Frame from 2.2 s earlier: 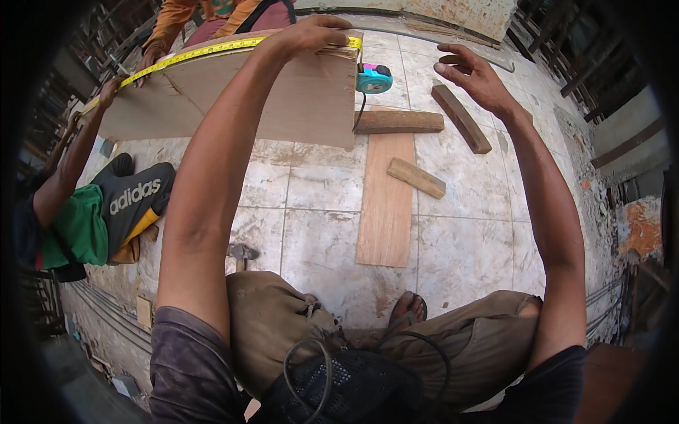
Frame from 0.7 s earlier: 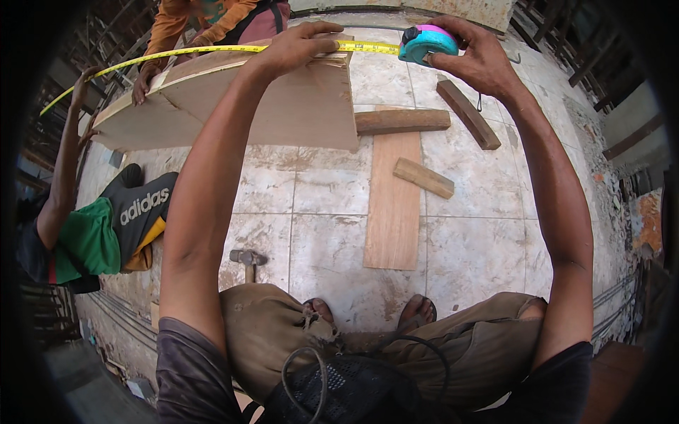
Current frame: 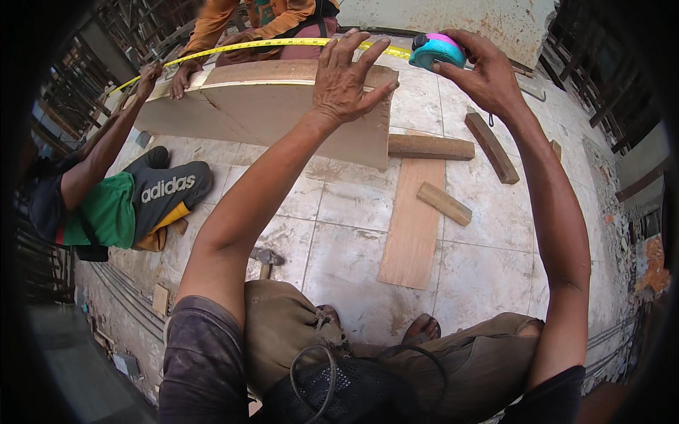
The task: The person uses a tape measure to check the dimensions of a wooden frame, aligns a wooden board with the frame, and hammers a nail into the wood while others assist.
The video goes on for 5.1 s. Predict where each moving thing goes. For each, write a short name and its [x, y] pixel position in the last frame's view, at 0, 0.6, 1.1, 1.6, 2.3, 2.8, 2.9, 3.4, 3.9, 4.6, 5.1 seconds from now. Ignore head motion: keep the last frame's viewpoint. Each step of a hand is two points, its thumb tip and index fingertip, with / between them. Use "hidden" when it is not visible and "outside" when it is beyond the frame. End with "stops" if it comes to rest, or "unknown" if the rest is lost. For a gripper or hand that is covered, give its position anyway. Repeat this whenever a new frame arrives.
pink and teal tape measure: [437, 52] [416, 54] [437, 64] [455, 51] [426, 112] [385, 114] [342, 126] [352, 251] [353, 277] [340, 272] [299, 237]
short pale wooden block: [443, 204] [443, 204] [443, 204] [443, 204] [443, 204] [443, 204] [443, 204] [440, 202] [439, 165] [363, 210] [353, 232]
left hand: [394, 85]/[387, 41] [395, 87]/[379, 39] [394, 86]/[385, 44] [392, 76]/[383, 39] [384, 119]/[384, 88] [374, 146]/[369, 79] [366, 151]/[351, 92] [347, 241]/[355, 239] [352, 272]/[356, 273] [337, 267]/[342, 265] [299, 229]/[295, 220]
right hand: [434, 69]/[443, 34] [414, 67]/[424, 38] [438, 74]/[443, 55] [456, 59]/[463, 40] [426, 127]/[435, 102] [401, 140]/[406, 79] [423, 116]/[419, 63] [450, 223]/[458, 201] [453, 176]/[449, 182] [383, 232]/[381, 205] [371, 251]/[366, 233]

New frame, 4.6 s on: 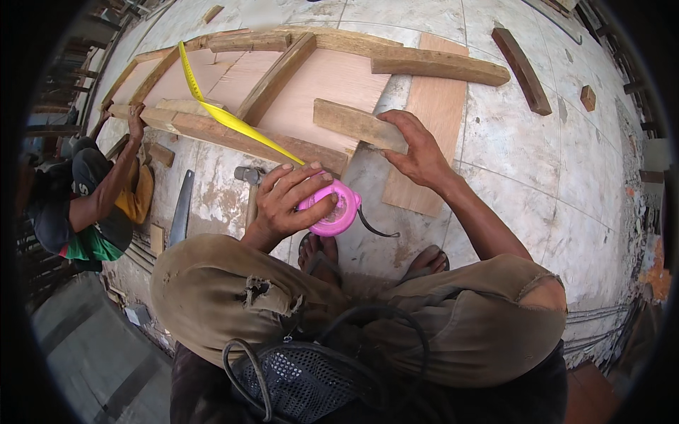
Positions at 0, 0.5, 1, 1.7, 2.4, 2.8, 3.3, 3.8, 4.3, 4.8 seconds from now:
pink and teal tape measure: [330, 208] [277, 170] [304, 164] [346, 163] [418, 216] [451, 241] [487, 247] [487, 249] [504, 295] [498, 291]
short pale wooden block: [359, 125] [348, 149] [339, 172] [378, 168] [350, 165] [367, 170] [367, 170] [367, 170] [365, 162] [368, 163]
left hand: [327, 200]/[331, 200] [277, 158]/[267, 152] [301, 156]/[302, 146] [342, 160]/[347, 147] [379, 199]/[401, 159] [358, 140]/[358, 133] [385, 162]/[380, 152] [353, 144]/[358, 100] [342, 185]/[354, 147] [346, 177]/[355, 147]
right hand: [386, 150]/[383, 118] [372, 170]/[366, 148] [366, 188]/[353, 170] [395, 178]/[384, 157] [417, 200]/[404, 191] [429, 214]/[424, 222] [471, 220]/[462, 217] [478, 219]/[468, 214] [505, 274]/[497, 268] [495, 273]/[489, 268]

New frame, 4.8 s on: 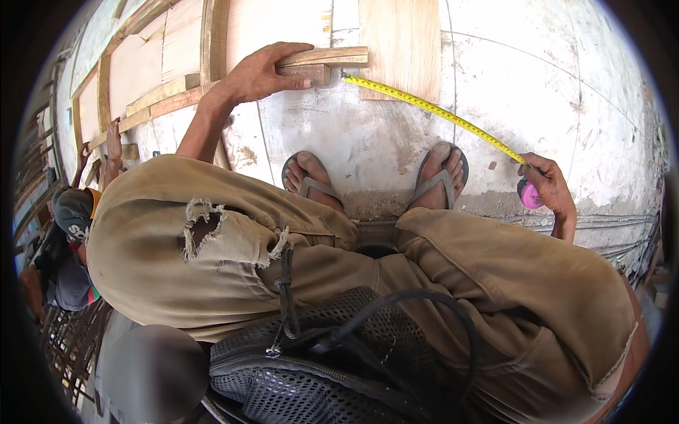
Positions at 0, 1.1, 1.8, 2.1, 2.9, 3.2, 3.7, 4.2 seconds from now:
pink and teal tape measure: [532, 193] [529, 148] [531, 134] stops
short pale wooden block: [321, 57] [328, 57] [322, 64] [323, 63] [334, 62] stops
left hand: [306, 85]/[308, 47] [316, 59]/[314, 45] [315, 89]/[333, 61] [322, 68]/[327, 54] [327, 53]/[337, 53] stops
right hand: [525, 169]/[516, 164] [521, 123]/[513, 116] [526, 107]/[520, 96] stops

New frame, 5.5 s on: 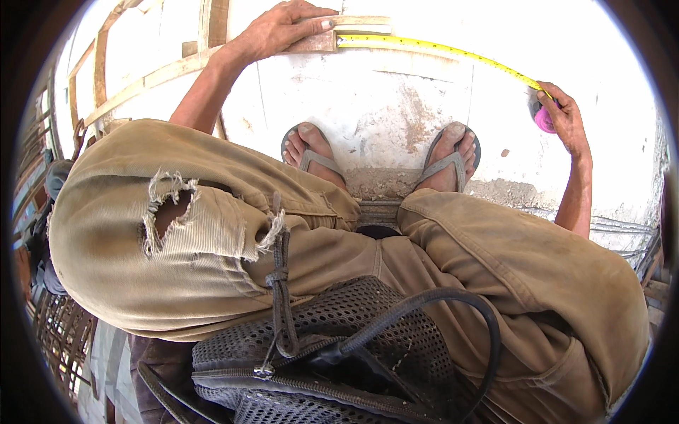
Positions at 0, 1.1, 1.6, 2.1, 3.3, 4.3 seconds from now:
pink and teal tape measure: [544, 119] [563, 160] [564, 151] [563, 159] hidden hidden
short pale wooden block: [347, 23] [343, 31] [342, 33] [345, 33] [318, 32] hidden
left hand: [340, 23]/[345, 21] [318, 58]/[323, 21] [325, 60]/[324, 23] [323, 56]/[326, 22] [328, 52]/[321, 18] [266, 55]/[248, 37]
right hand: [539, 92]/[532, 83] [573, 135]/[569, 132] [562, 124]/[576, 122] [390, 45]/outside [337, 62]/[332, 20] [346, 52]/[334, 17]

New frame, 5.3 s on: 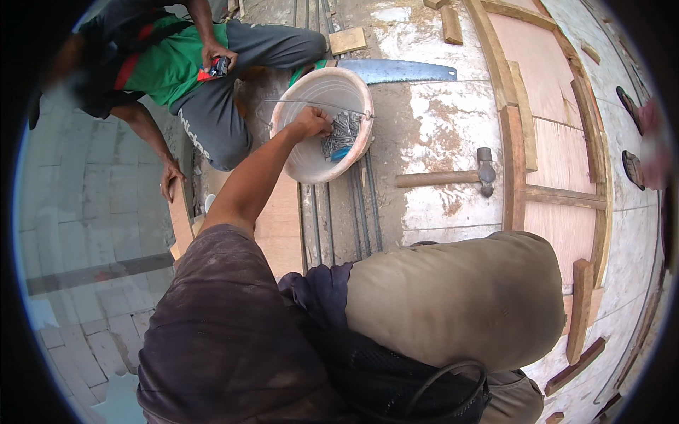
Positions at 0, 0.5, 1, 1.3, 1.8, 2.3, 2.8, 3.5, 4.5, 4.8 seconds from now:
metal nail: hidden hidden hidden hidden [330, 109] hidden hidden hidden [547, 201] [544, 251]
left hand: [328, 131]/[327, 127] [321, 142]/[314, 141] [329, 134]/[333, 128] [331, 135]/[334, 133] [327, 113]/[333, 110] [322, 136]/[323, 131] [331, 139]/[325, 138] [306, 123]/[302, 126] [554, 190]/[544, 195] [555, 243]/[551, 239]

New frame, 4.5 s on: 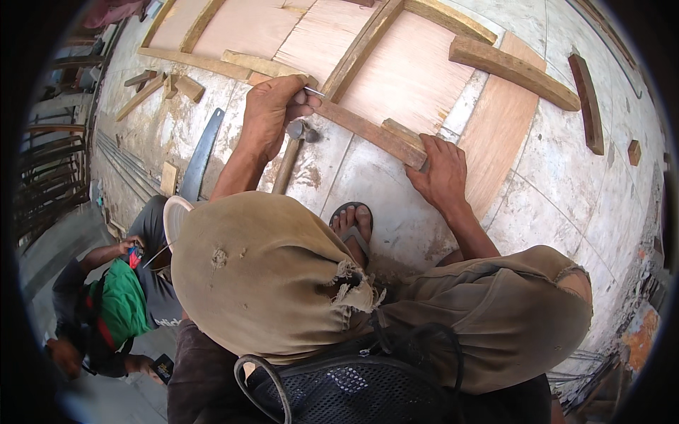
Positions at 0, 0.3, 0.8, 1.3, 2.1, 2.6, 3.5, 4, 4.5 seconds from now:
short pale wooden block: [405, 134] [406, 134] [407, 134] [407, 135] [408, 137] [410, 138] [414, 142] [427, 152] [431, 155]
metal nail: [314, 91] [393, 102] [399, 139] [401, 104] [407, 114] [409, 114] [411, 117] [407, 118] [421, 125]
left hand: [304, 80]/[307, 93] [388, 85]/[382, 89] [396, 142]/[400, 135] [406, 108]/[404, 107] [406, 121]/[402, 119] [408, 121]/[403, 120] [409, 125]/[407, 120] [408, 124]/[404, 122] [412, 135]/[412, 132]
right hand: [412, 167]/[425, 136] [413, 168]/[426, 138] [413, 168]/[424, 139] [412, 167]/[424, 140] [413, 169]/[425, 140] [414, 169]/[425, 139] [407, 171]/[421, 139] [311, 201]/[301, 185] [306, 181]/[302, 160]

